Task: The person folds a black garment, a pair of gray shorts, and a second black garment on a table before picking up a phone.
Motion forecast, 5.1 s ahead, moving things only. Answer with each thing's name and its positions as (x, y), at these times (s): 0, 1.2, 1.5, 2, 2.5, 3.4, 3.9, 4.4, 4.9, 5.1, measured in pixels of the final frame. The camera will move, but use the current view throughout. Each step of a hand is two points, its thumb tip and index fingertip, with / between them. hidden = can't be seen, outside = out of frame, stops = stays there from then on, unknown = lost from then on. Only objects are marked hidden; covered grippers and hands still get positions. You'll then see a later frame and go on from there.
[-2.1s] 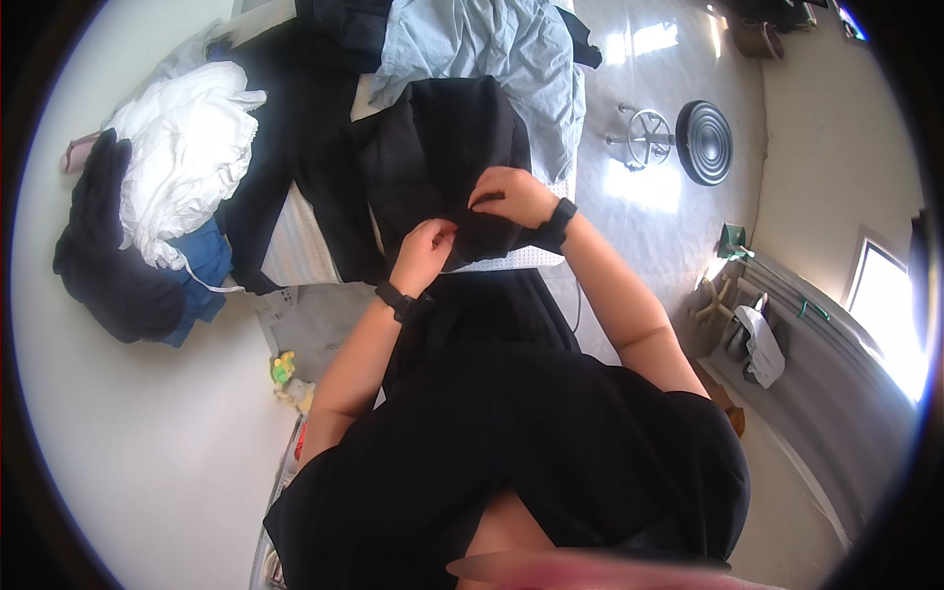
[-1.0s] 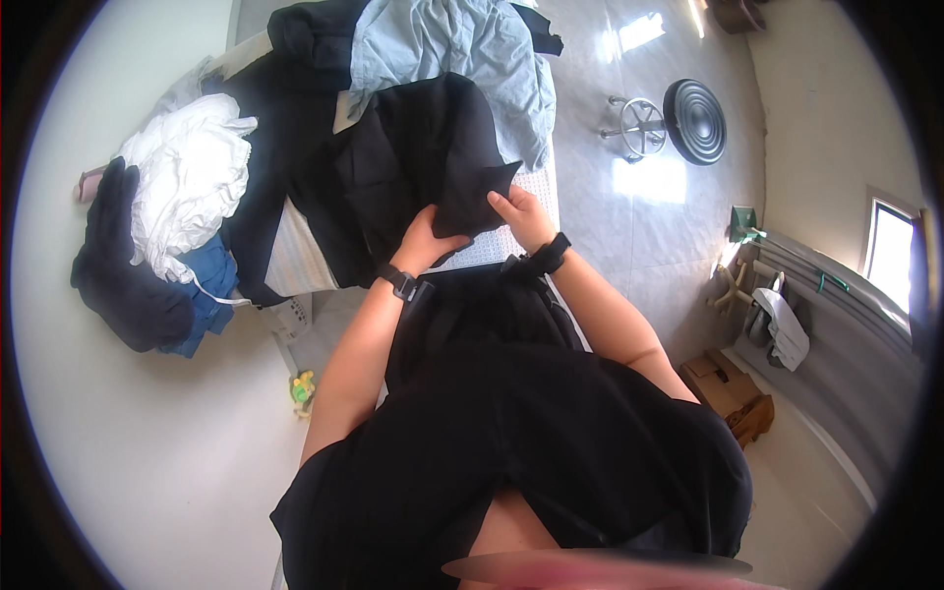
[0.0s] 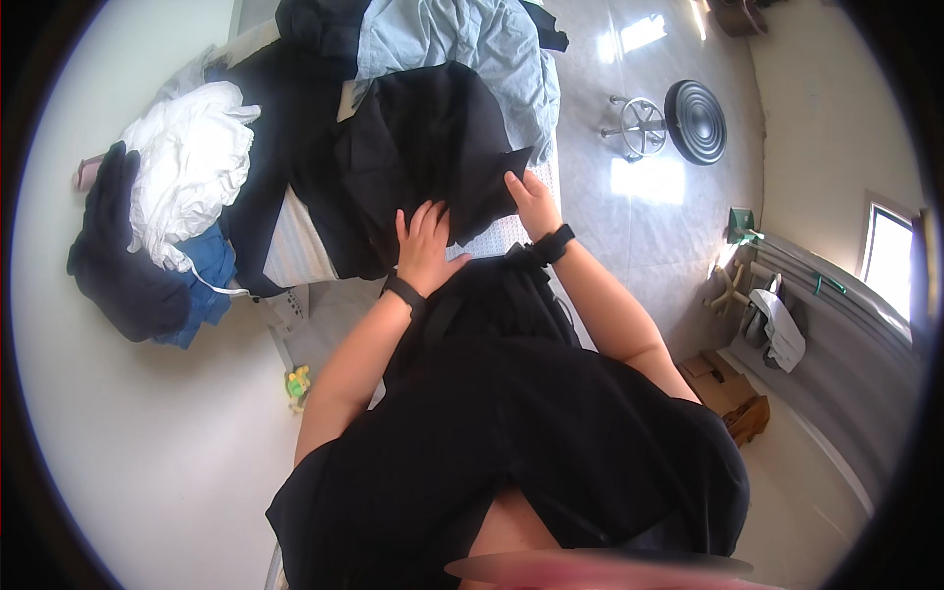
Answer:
black jacket: (428, 152) (393, 158) (366, 160) (395, 159) (404, 156) (352, 167) (356, 421) stops
gray shorts: (472, 40) (472, 40) (472, 40) (472, 40) (472, 40) (472, 40) (472, 40) (446, 63) (505, 142) (489, 67)
left hand: (461, 240)/(453, 207) (478, 234)/(469, 199) (477, 232)/(462, 205) (375, 239)/(358, 225) (400, 202)/(384, 175) (401, 207)/(396, 199) (297, 249)/(265, 246) (332, 189)/(332, 158) (473, 132)/(483, 81) (473, 156)/(475, 87)
right hand: (512, 169)/(506, 178) (487, 147)/(502, 161) (439, 143)/(454, 154) (528, 197)/(534, 171) (463, 198)/(455, 162) (473, 182)/(481, 175) (431, 123)/(455, 101) (519, 80)/(519, 68) (610, 170)/(607, 157) (614, 144)/(605, 100)

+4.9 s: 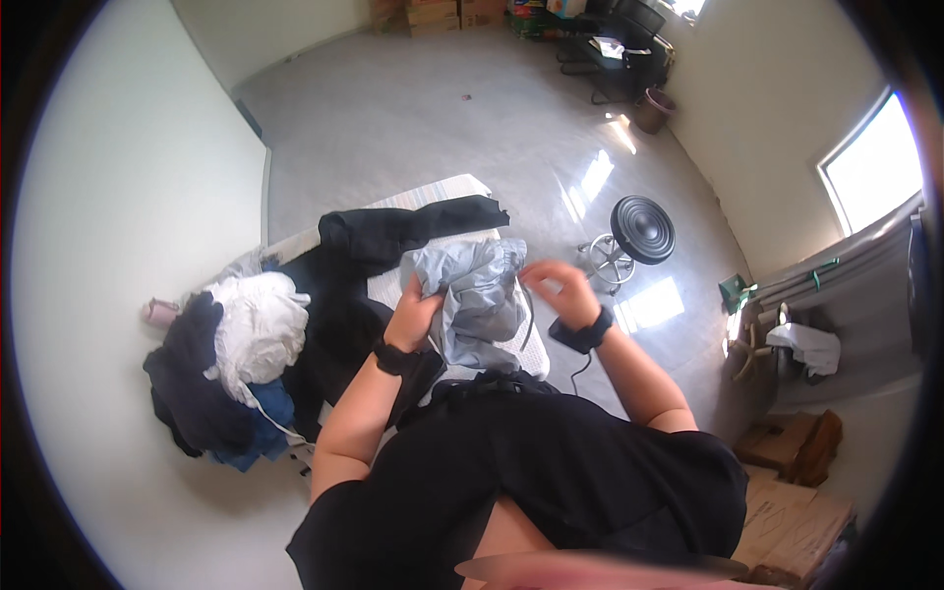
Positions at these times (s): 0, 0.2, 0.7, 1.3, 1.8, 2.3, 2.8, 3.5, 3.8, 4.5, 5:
gray shorts: (472, 292) (450, 248) (489, 300) (466, 324) (463, 303) (450, 303) (451, 331) (433, 311) (437, 307) (426, 295) (465, 297)
left hand: (450, 289)/(450, 258) (449, 298)/(442, 260) (424, 305)/(415, 266) (429, 327)/(426, 313) (428, 291)/(419, 247) (416, 275)/(411, 265) (439, 278)/(433, 268) unknown
right hand: (533, 283)/(529, 277) (531, 268)/(524, 245) (489, 323)/(469, 325) (523, 298)/(498, 294) (546, 257)/(529, 246) (536, 302)/(527, 281) (457, 302)/(472, 282) (507, 313)/(489, 316) (474, 316)/(461, 307) (476, 319)/(459, 297) (552, 235)/(553, 229)

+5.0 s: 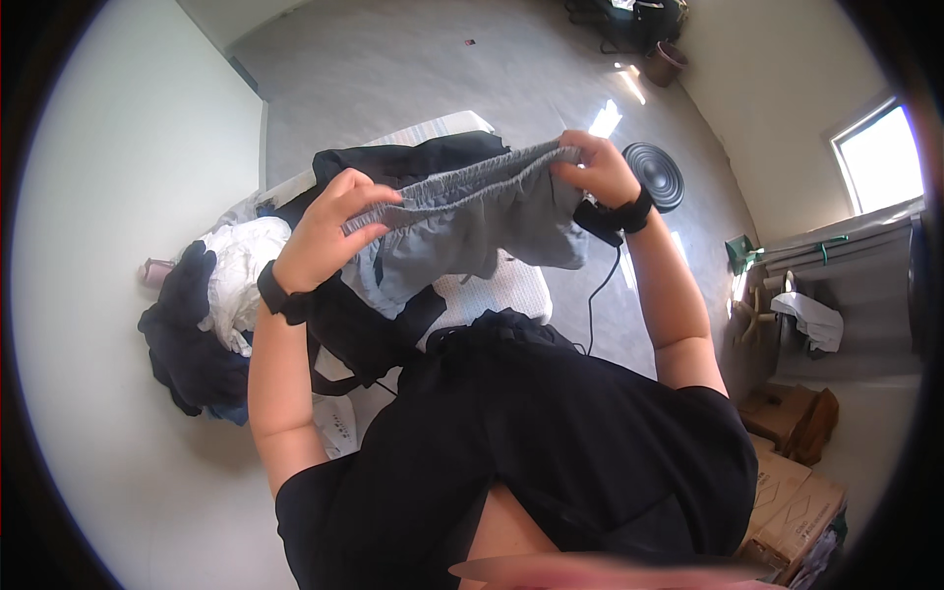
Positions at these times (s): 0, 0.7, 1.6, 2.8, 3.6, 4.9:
gray shorts: (465, 221) (458, 208) (459, 212) (466, 203) (460, 174) (484, 246)
left hand: (389, 222)/(399, 182) (355, 216)/(346, 201) (345, 203)/(362, 192) (357, 170)/(348, 154) (444, 168)/(432, 158) (433, 220)/(444, 199)
right hand: (560, 163)/(562, 158) (576, 160)/(581, 144) (572, 158)/(582, 150) (583, 149)/(589, 126) (465, 186)/(472, 164) (527, 222)/(530, 204)

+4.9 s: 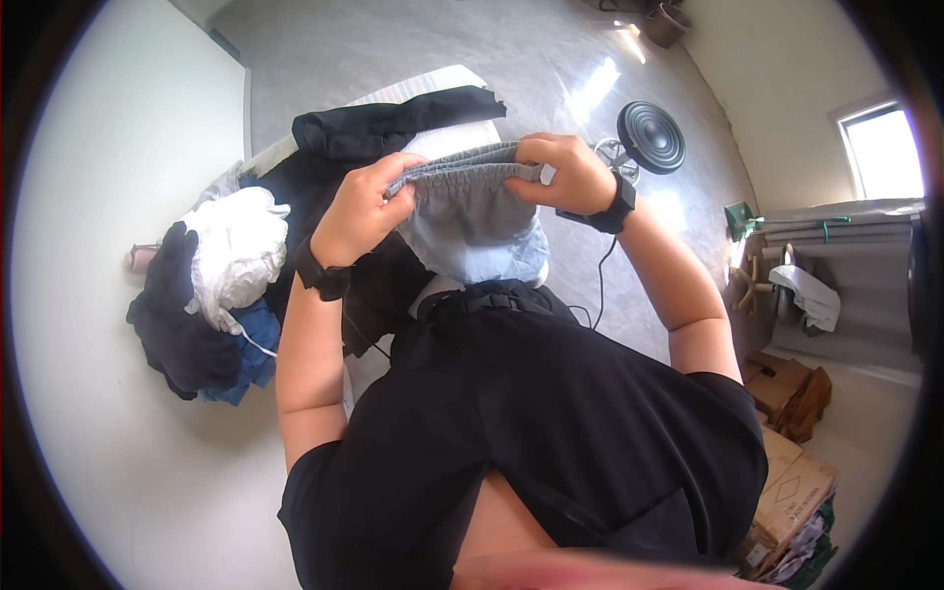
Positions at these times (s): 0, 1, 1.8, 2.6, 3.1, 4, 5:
black jacket: (381, 288) (381, 288) (381, 288) (381, 288) (381, 288) (381, 288) (299, 271)
gray shorts: (472, 211) (486, 222) (433, 237) (447, 223) (464, 213) (475, 219) (462, 196)
left hand: (415, 184)/(427, 161) (468, 202)/(455, 183) (367, 257)/(366, 261) (410, 238)/(397, 233) (479, 251)/(473, 238) (411, 378)/(413, 378) (383, 271)/(377, 258)
right hand: (520, 184)/(523, 164) (525, 218)/(516, 178) (468, 239)/(454, 211) (432, 256)/(430, 238) (523, 209)/(507, 226) (496, 210)/(501, 201) (400, 258)/(420, 251)

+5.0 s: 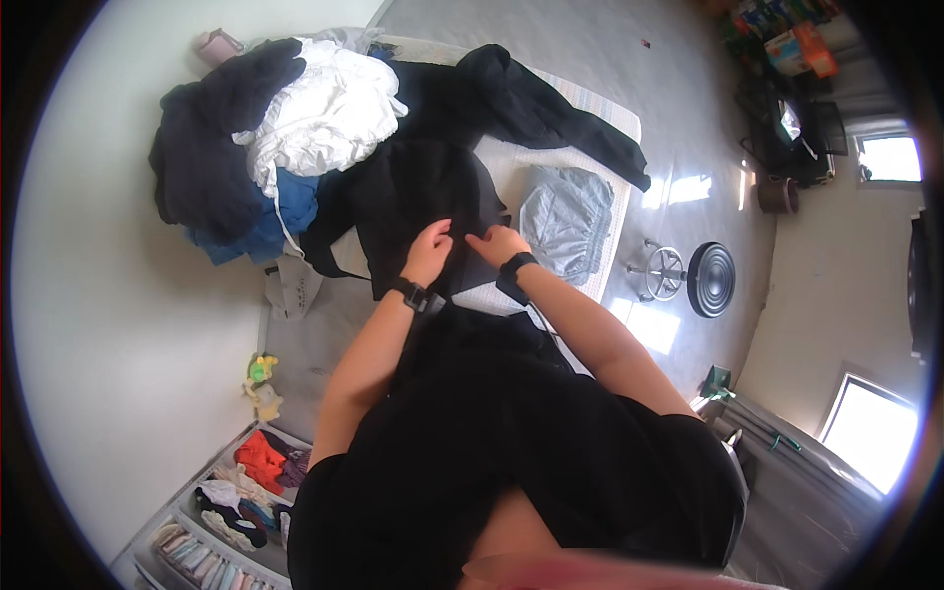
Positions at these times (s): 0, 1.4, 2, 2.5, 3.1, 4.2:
left hand: (451, 233)/(452, 217) (403, 203)/(409, 208) (382, 242)/(379, 243) (383, 234)/(374, 227) (373, 225)/(358, 214) (386, 250)/(384, 233)
right hand: (475, 234)/(493, 238) (473, 258)/(484, 249) (454, 251)/(457, 254) (464, 215)/(475, 210) (447, 225)/(441, 201) (519, 144)/(510, 136)

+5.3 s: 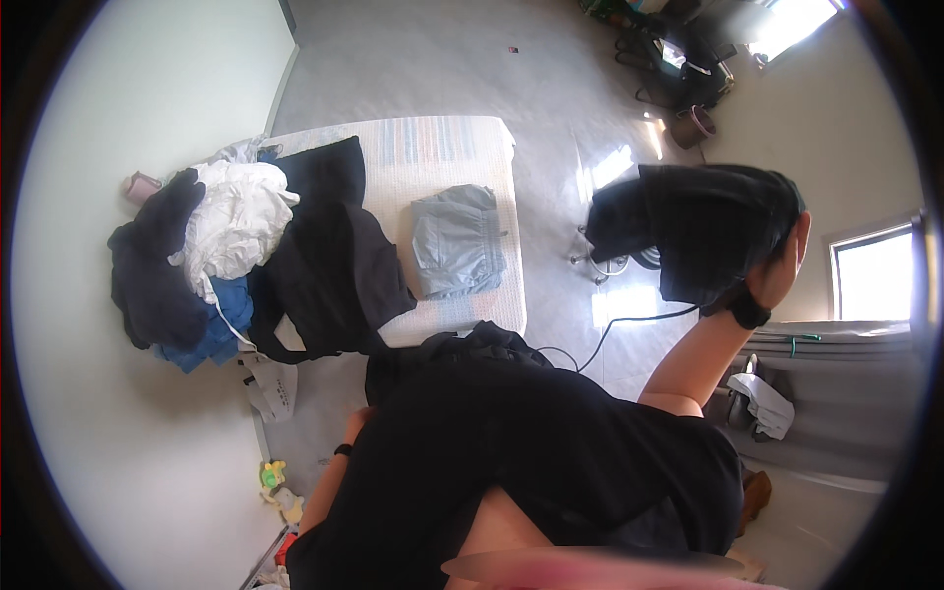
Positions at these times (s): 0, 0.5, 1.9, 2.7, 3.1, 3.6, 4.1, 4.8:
black jeans: (705, 229) (680, 260) (647, 283) (642, 304) (637, 303) (633, 308) (626, 299) (624, 267)
smartphone: hidden hidden (319, 275) (317, 289) (321, 294) (345, 281) (315, 354) (348, 435)
left hand: (382, 406)/(381, 401) (370, 398)/(367, 398) (335, 287)/(304, 269) (329, 302)/(302, 285) (307, 281)/(316, 288) (363, 288)/(339, 264) (333, 370)/(326, 358) (353, 456)/(358, 421)
right hand: (796, 223)/(800, 200) (775, 259)/(781, 242) (749, 290)/(755, 267) (742, 316)/(749, 293) (742, 317)/(748, 294) (731, 319)/(739, 297) (725, 307)/(732, 287) (717, 256)/(720, 233)

